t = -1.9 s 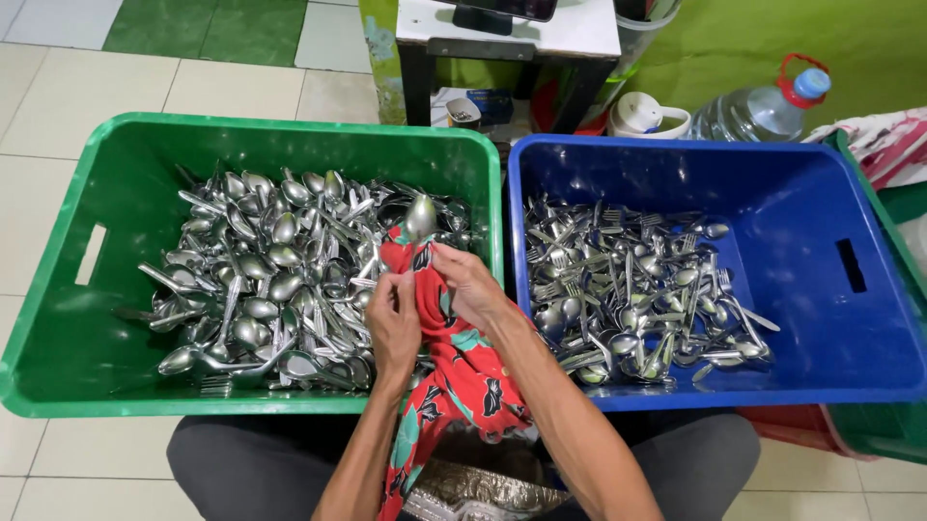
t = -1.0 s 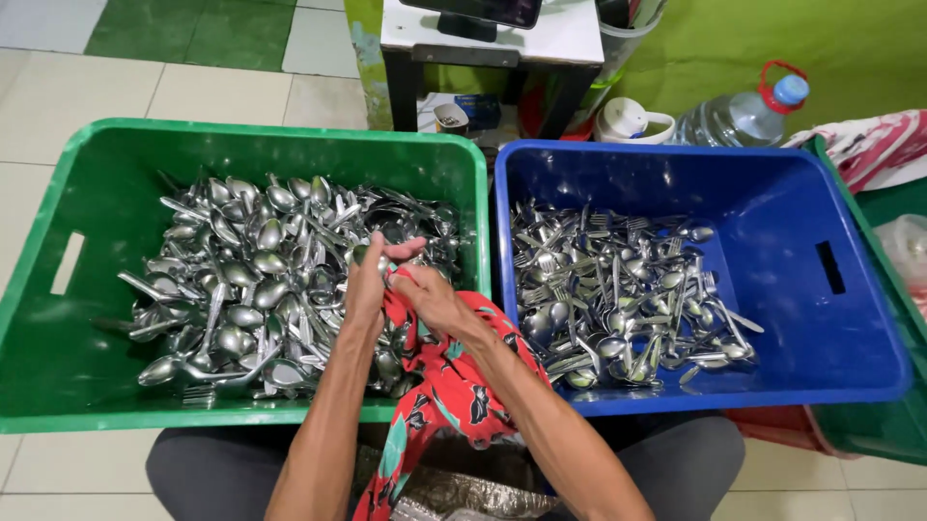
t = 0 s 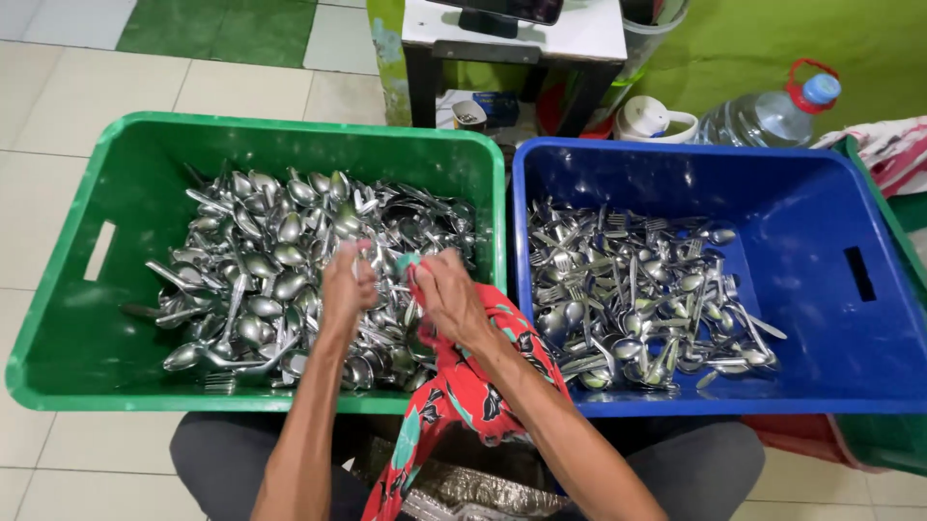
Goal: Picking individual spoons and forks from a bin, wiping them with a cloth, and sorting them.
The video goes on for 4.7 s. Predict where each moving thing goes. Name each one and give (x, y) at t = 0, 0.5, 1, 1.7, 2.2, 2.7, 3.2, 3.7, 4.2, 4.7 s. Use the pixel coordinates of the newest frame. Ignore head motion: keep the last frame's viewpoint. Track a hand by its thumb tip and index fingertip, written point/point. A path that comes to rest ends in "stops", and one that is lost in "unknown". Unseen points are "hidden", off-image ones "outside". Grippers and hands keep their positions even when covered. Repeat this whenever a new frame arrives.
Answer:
red patterned cloth: (471, 379) (465, 371) (470, 370) (466, 375) (461, 382) (484, 363) (481, 366) (473, 375) (474, 373) (464, 380)
metal spoon: (356, 253) (414, 284) (401, 294) (402, 256) (354, 268) (372, 270) (380, 277) (377, 292) (377, 297) (406, 271)
left hand: (346, 242)/(370, 242) (388, 329)/(415, 326) (391, 313)/(403, 302) (411, 275)/(387, 277) (321, 224)/(344, 237) (361, 232)/(383, 256) (373, 265)/(379, 259) (364, 298)/(386, 292) (369, 322)/(381, 311) (415, 318)/(417, 303)
right hand: (418, 272)/(414, 277) (433, 237)/(425, 234) (406, 257)/(416, 267) (418, 269)/(428, 284) (388, 307)/(413, 331) (390, 294)/(392, 284) (389, 304)/(395, 301) (385, 283)/(383, 275) (387, 287)/(371, 274) (403, 269)/(400, 284)

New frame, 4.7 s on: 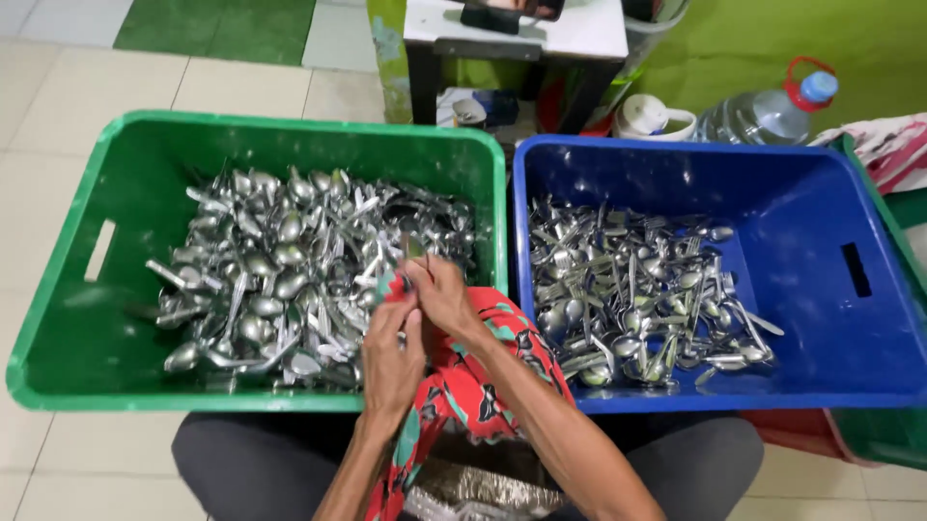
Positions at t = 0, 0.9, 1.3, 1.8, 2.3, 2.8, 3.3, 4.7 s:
red patterned cloth: (466, 376) (472, 379) (465, 372) (472, 366) (462, 358) (459, 371) (463, 369) (466, 377)
metal spoon: (408, 268) (572, 195) hidden hidden hidden hidden hidden hidden
metal spoon: hidden hidden hidden (320, 253) (328, 228) (379, 250) (349, 238) (290, 211)
left hand: (418, 315)/(419, 299) (415, 197)/(412, 161) (331, 265)/(324, 252) (325, 264)/(320, 267) (322, 223)/(324, 224) (366, 230)/(372, 234) (332, 214)/(333, 216) (315, 228)/(343, 230)
right hand: (406, 266)/(403, 281) (403, 321)/(406, 312) (402, 317)/(410, 307) (402, 309)/(409, 300) (436, 244)/(438, 265) (389, 273)/(400, 282) (391, 286)/(404, 294) (394, 307)/(400, 277)

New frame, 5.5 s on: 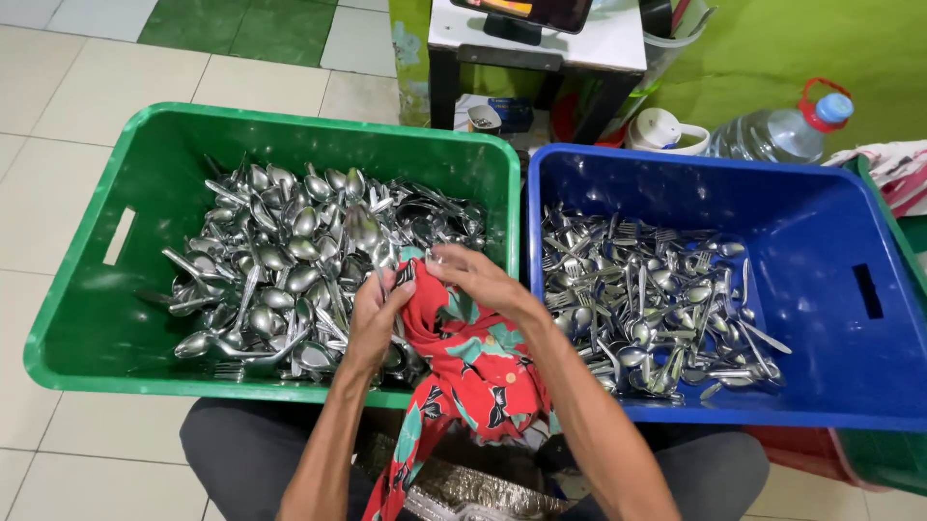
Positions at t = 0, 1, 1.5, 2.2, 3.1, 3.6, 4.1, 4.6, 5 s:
red patterned cloth: (466, 365) (477, 353) (464, 375) (467, 380) (473, 382) (470, 384) (457, 370) (457, 384) (475, 392)
metal spoon: (371, 246) (383, 243) (390, 238) (407, 297) (412, 300) (411, 303) (417, 268) (397, 275) (378, 289)
left hand: (423, 282)/(413, 291) (442, 284)/(412, 302) (396, 277)/(417, 276) (400, 314)/(412, 336) (392, 315)/(411, 329) (408, 319)/(414, 336) (401, 307)/(410, 328) (382, 258)/(410, 254) (347, 243)/(363, 255)
right hand: (430, 266)/(432, 251) (461, 233)/(460, 224) (439, 272)/(435, 262) (409, 284)/(407, 273) (441, 264)/(439, 242) (411, 282)/(412, 277) (439, 243)/(426, 244) (387, 282)/(406, 306) (386, 330)/(407, 335)

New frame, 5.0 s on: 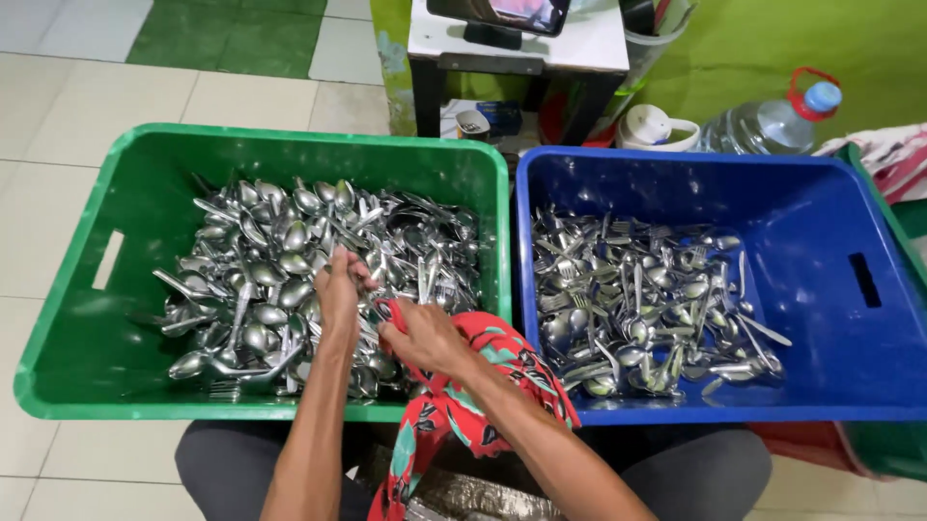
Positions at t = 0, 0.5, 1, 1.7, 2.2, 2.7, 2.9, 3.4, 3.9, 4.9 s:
red patterned cloth: (471, 394) (468, 391) (464, 394) (470, 395) (463, 391) (464, 391) (470, 383) (465, 384) (458, 360) (457, 378)
metal spoon: (369, 294) (373, 311) (358, 290) (342, 261) (361, 330) (630, 191) hidden hidden hidden hidden
metal spoon: hidden hidden hidden hidden hidden hidden hidden (350, 206) (351, 245) (340, 261)
left hand: (336, 249)/(353, 261) (335, 255)/(350, 246) (328, 252)/(356, 252) (337, 287)/(359, 289) (364, 337)/(369, 332) (433, 232)/(441, 229) (385, 287)/(389, 289) (346, 220)/(348, 204) (338, 240)/(337, 240) (311, 244)/(316, 240)
right hand: (378, 335)/(401, 339) (417, 278)/(413, 288) (371, 312)/(384, 285) (405, 290)/(400, 278) (401, 288)/(408, 286) (403, 337)/(412, 319) (405, 332)/(412, 312) (410, 298)/(413, 299) (410, 244)/(409, 231) (388, 307)/(395, 312)

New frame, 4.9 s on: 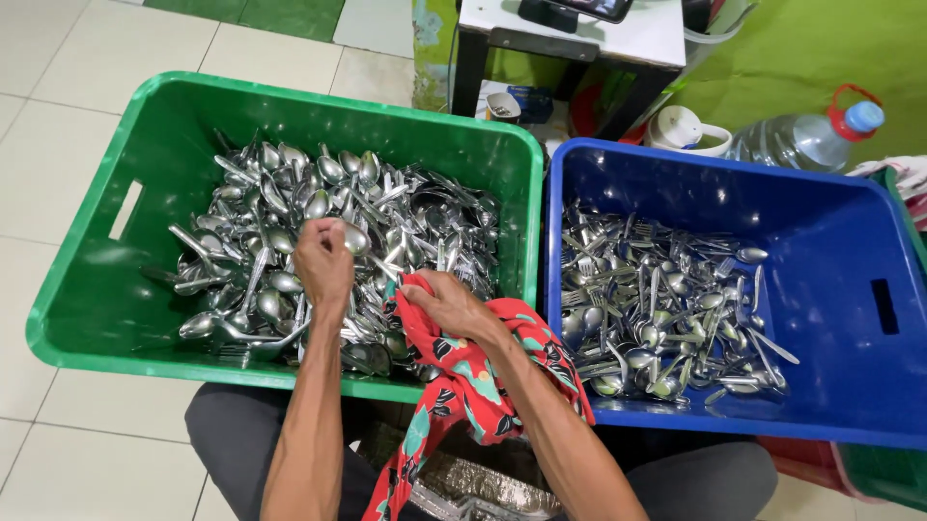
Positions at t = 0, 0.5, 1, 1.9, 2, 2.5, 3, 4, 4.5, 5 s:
red patterned cloth: (471, 376) (467, 385) (474, 384) (476, 378) (480, 373) (479, 376) (483, 382) (471, 375) (479, 387) (479, 394)
metal spoon: (362, 247) (393, 275) (399, 264) (405, 277) (405, 267) (400, 266) (406, 292) (425, 268) (426, 254) (404, 274)
left hand: (334, 227)/(339, 224) (385, 265)/(403, 264) (375, 293)/(395, 307) (391, 300)/(407, 316) (381, 295)/(403, 311) (383, 303)/(397, 304) (405, 303)/(410, 309) (391, 297)/(416, 310) (422, 296)/(420, 328) (389, 253)/(410, 261)
right hand: (407, 298)/(413, 304) (397, 306)/(405, 309) (415, 264)/(416, 255) (423, 250)/(429, 250) (457, 230)/(457, 232) (458, 235)/(461, 217) (413, 276)/(402, 269) (467, 232)/(459, 250) (421, 264)/(434, 285) (403, 303)/(412, 297)

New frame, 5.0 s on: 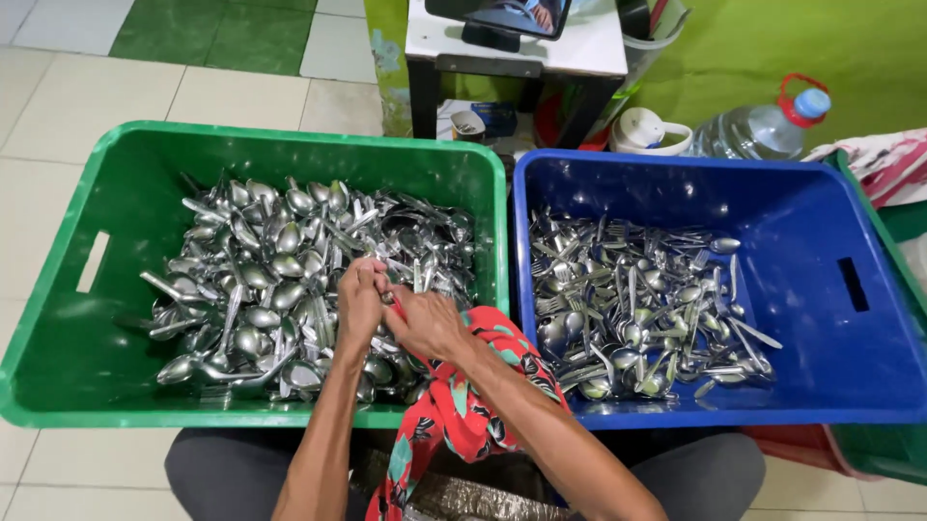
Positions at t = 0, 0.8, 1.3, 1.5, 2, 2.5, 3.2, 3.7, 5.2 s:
red patterned cloth: (466, 398) (465, 401) (459, 390) (451, 391) (449, 372) (451, 357) (458, 369) (466, 371) (467, 381)
metal spoon: (382, 287) (373, 282) (442, 245) (620, 267) hidden hidden hidden hidden hidden
metal spoon: hidden hidden hidden hidden hidden hidden hidden (297, 234) (378, 290)
left hand: (366, 268)/(387, 274) (357, 257)/(387, 251) (309, 159)/(332, 144) (450, 217)/(454, 188) (375, 286)/(376, 264) (363, 301)/(373, 295) (414, 286)/(409, 280) (319, 254)/(321, 258) (355, 316)/(350, 327)
right hand: (383, 315)/(393, 308) (372, 310)/(371, 303) (389, 325)/(387, 310) (415, 279)/(402, 263) (411, 270)/(404, 256) (423, 250)/(428, 236) (421, 280)/(415, 265) (425, 265)/(434, 270) (429, 274)/(430, 253)

